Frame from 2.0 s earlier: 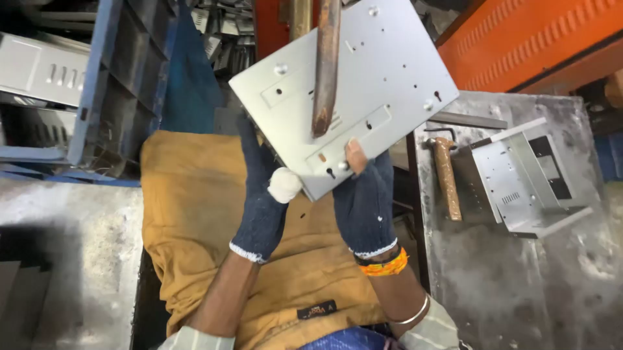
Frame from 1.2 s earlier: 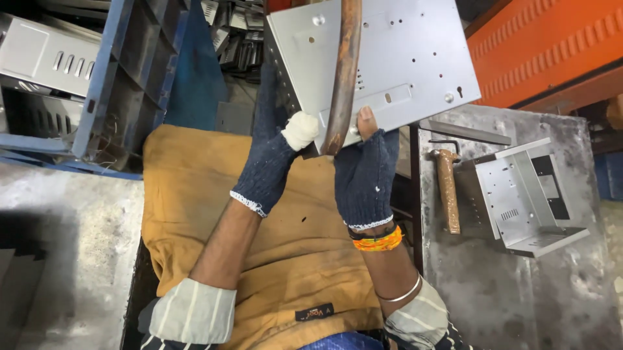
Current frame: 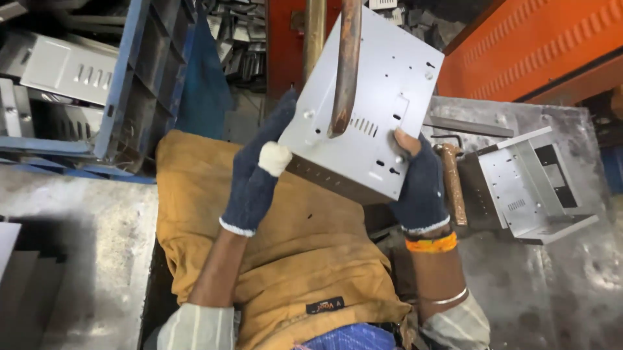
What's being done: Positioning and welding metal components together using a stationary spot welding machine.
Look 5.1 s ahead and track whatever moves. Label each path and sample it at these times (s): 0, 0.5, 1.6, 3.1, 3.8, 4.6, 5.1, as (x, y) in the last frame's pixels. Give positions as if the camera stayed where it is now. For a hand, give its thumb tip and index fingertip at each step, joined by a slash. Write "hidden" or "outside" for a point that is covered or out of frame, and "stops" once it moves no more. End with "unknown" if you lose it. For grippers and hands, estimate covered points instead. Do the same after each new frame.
folded sheet-metal chassis with holes: (362, 102) (373, 88) (372, 76) (308, 68) (333, 161) (396, 104) (400, 103)
left hand: (287, 147)/(289, 107) (310, 138)/(321, 108) (308, 141)/(316, 127) (253, 146)/(243, 118) (300, 130)/(281, 109) (327, 153)/(306, 85) (307, 123)/(302, 75)
right hand: (402, 135)/(384, 116) (414, 103)/(398, 91) (402, 89)/(398, 64) (349, 91)/(350, 66) (370, 119)/(379, 101) (347, 118)/(368, 124) (352, 112)/(366, 116)

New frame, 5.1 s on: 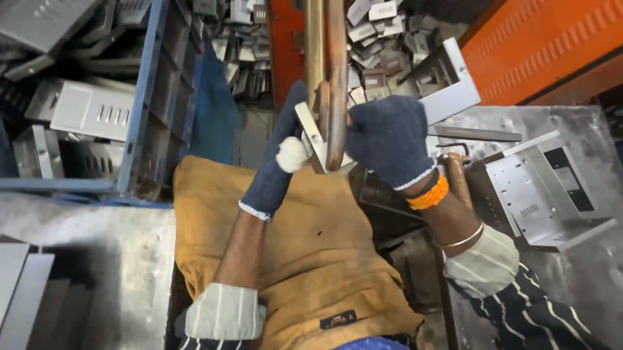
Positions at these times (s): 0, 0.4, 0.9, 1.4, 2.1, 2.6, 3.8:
folded sheet-metal chassis with holes: (394, 117) (398, 153) (305, 216) (243, 120) (253, 110) (257, 116) (571, 162)
left hand: (303, 140)/(296, 93) (290, 159)/(289, 125) (284, 210)/(283, 200) (298, 136)/(279, 132) (309, 134)/(287, 123) (310, 126)/(290, 118) (534, 284)/(530, 232)
right hand: (346, 129)/(360, 132) (350, 169)/(368, 178) (398, 193)/(397, 173) (325, 174)/(348, 106) (327, 167)/(350, 116) (360, 137)/(354, 105) (536, 184)/(568, 193)

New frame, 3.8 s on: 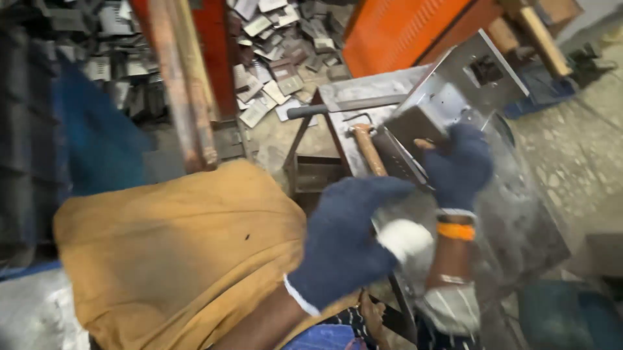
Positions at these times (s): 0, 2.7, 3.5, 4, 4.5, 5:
folded sheet-metal chassis with holes: (453, 107) (367, 169) stops
folded sheet-metal chassis with holes: hidden outside (189, 141) (189, 138) (184, 138) (188, 117)
right hand: (424, 136)/(451, 137) (45, 330)/(59, 278) (219, 166)/(201, 154) (213, 166)/(206, 150) (208, 163)/(201, 148) (216, 158)/(215, 142)

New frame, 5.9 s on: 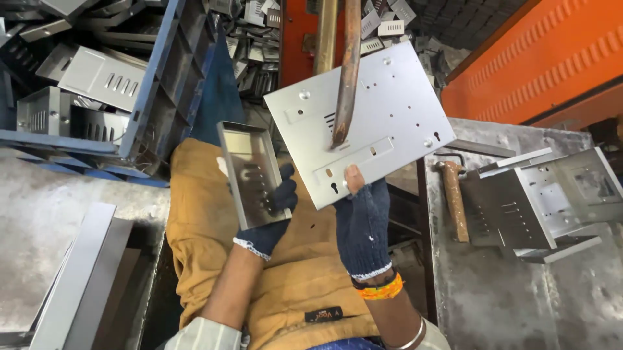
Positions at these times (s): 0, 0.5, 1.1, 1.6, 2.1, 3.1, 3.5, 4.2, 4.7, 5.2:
folded sheet-metal chassis with holes: (358, 122) (357, 126) (354, 126) (354, 128) (358, 121) (365, 79) (367, 90) (369, 112) (375, 106) (380, 106)
small louvered metal side panel: (253, 175) (253, 145) (281, 165) (282, 165) (286, 158) (292, 107) (295, 124) (347, 183) (358, 174) (358, 179)
left hand: (234, 165)/(277, 162) (230, 155)/(262, 152) (255, 155)/(287, 166) (261, 149)/(286, 145) (278, 152)/(281, 132) (321, 139)/(280, 88) (312, 152)/(292, 115) (300, 152)/(309, 125) (308, 150)/(317, 139) (307, 152)/(316, 138)
right hand: (354, 172)/(354, 150) (353, 178)/(354, 159) (351, 176)/(352, 155) (351, 176)/(352, 154) (356, 177)/(354, 155) (361, 131)/(356, 125) (373, 141)/(370, 124) (398, 148)/(391, 128) (402, 129)/(400, 109) (403, 137)/(399, 114)

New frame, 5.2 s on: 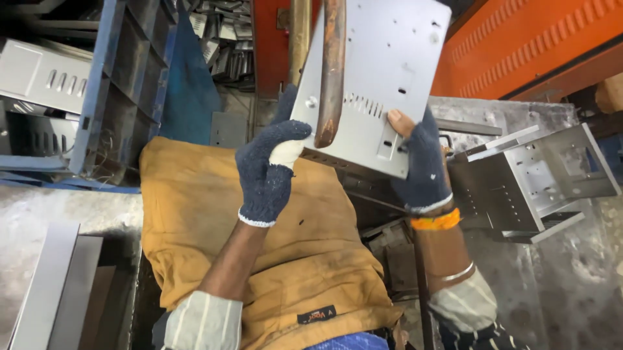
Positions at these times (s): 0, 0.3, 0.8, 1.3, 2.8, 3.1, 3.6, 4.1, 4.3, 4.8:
folded sheet-metal chassis with holes: (368, 87) (378, 104) (375, 99) (369, 89) (372, 94) (374, 82) (375, 79) (361, 71) (356, 74) (307, 76)
small louvered metal side panel: (349, 168) (342, 171) (332, 176) (346, 167) (341, 170) (350, 169) (364, 160) hidden hidden hidden
left hand: (291, 142)/(300, 126) (207, 127)/(216, 91) (283, 136)/(286, 107) (289, 140)/(303, 126) (293, 140)/(303, 114) (296, 143)/(303, 125) (319, 158)/(314, 126) (311, 156)/(297, 117) (295, 160)/(283, 121) (245, 159)/(237, 124)
right hand: (394, 120)/(389, 94) (395, 156)/(399, 122) (405, 137)/(390, 110) (403, 120)/(389, 106) (407, 123)/(389, 102) (406, 111)/(394, 83) (417, 94)/(402, 72) (405, 86)/(388, 71) (394, 93)/(377, 77) (354, 104)/(348, 79)

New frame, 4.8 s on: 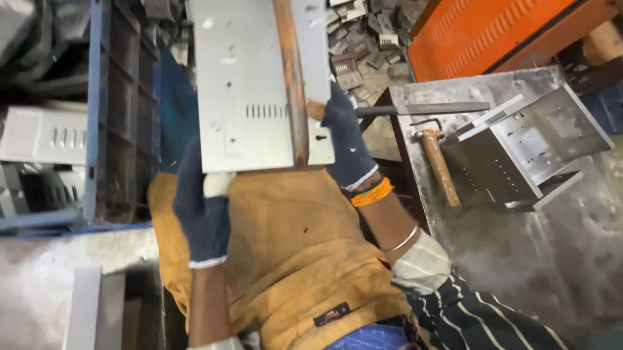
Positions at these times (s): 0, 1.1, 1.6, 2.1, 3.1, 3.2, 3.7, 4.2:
folded sheet-metal chassis with holes: (263, 83) (317, 72) (320, 65) (288, 117) (345, 112) (347, 108) (344, 106) (345, 103)
small louvered metal side panel: hidden hidden hidden (268, 167) (265, 138) (266, 133) (265, 133) (265, 120)
left hand: (220, 173)/(204, 142) (295, 171)/(274, 138) (298, 174)/(274, 137) (256, 163)/(228, 144) (281, 165)/(249, 96) (282, 166)/(250, 94) (289, 164)/(258, 94) (282, 144)/(254, 87)
right hand: (315, 101)/(306, 77) (359, 75)/(345, 56) (364, 82)/(349, 61) (340, 126)/(343, 103) (305, 107)/(331, 126) (305, 107)/(331, 125) (305, 105)/(330, 122) (309, 103)/(329, 116)

